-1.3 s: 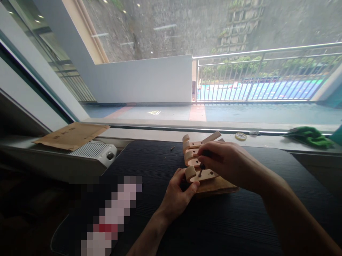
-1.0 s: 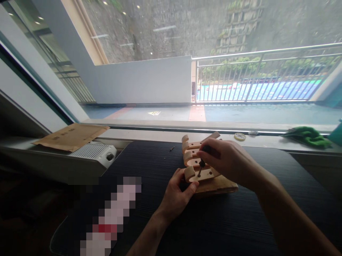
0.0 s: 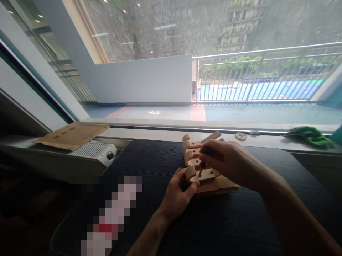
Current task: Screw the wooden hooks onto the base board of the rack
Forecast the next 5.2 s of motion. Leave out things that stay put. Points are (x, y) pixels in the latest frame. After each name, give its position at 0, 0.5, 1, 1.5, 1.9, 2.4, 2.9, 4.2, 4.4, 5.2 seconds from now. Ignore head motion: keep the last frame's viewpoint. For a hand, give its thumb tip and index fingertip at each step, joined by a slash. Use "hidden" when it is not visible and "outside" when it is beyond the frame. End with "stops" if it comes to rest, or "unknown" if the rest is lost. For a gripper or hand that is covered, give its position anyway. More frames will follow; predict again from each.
right hand: (201, 157)/(204, 160) (201, 158)/(202, 159) (201, 160)/(199, 160) (202, 158)/(196, 152) (203, 150)/(206, 151) (199, 155)/(202, 159) (200, 161)/(195, 159) (201, 157)/(202, 158) (201, 152)/(206, 157) (200, 152)/(208, 154)

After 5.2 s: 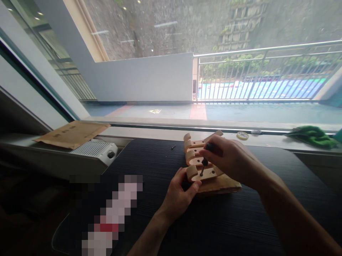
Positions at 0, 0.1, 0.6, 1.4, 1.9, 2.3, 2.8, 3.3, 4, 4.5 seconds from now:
right hand: (202, 152)/(210, 154) (202, 155)/(205, 155) (202, 151)/(209, 154) (201, 157)/(203, 155) (203, 150)/(208, 154) (201, 158)/(206, 160) (202, 156)/(203, 156) (203, 150)/(206, 153) stops

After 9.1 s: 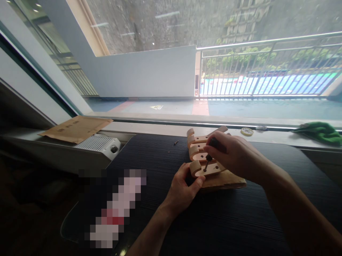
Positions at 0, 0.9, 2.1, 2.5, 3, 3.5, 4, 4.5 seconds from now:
right hand: (205, 148)/(212, 150) (206, 145)/(213, 149) (216, 153)/(210, 161) (206, 156)/(210, 158) (203, 157)/(206, 160) (209, 156)/(206, 162) (208, 158)/(212, 164) (212, 158)/(213, 164)

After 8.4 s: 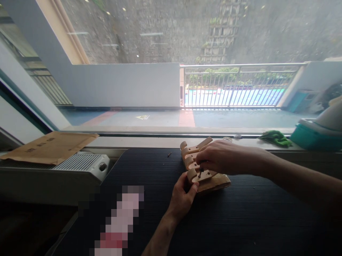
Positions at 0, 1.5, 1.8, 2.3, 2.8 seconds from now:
black-handled screwdriver: (201, 169) (232, 186) (233, 192) (261, 227) (255, 241)
wooden rack with four hooks: (203, 169) (204, 177) (200, 181) (198, 208) (201, 202)
left hand: (197, 182)/(196, 175) (183, 150)/(182, 151) (182, 167)/(183, 169) (187, 213)/(166, 180) (185, 202)/(182, 192)
right hand: (202, 164)/(208, 169) (231, 176)/(227, 178) (234, 183)/(228, 184) (267, 237)/(267, 231) outside/(248, 231)

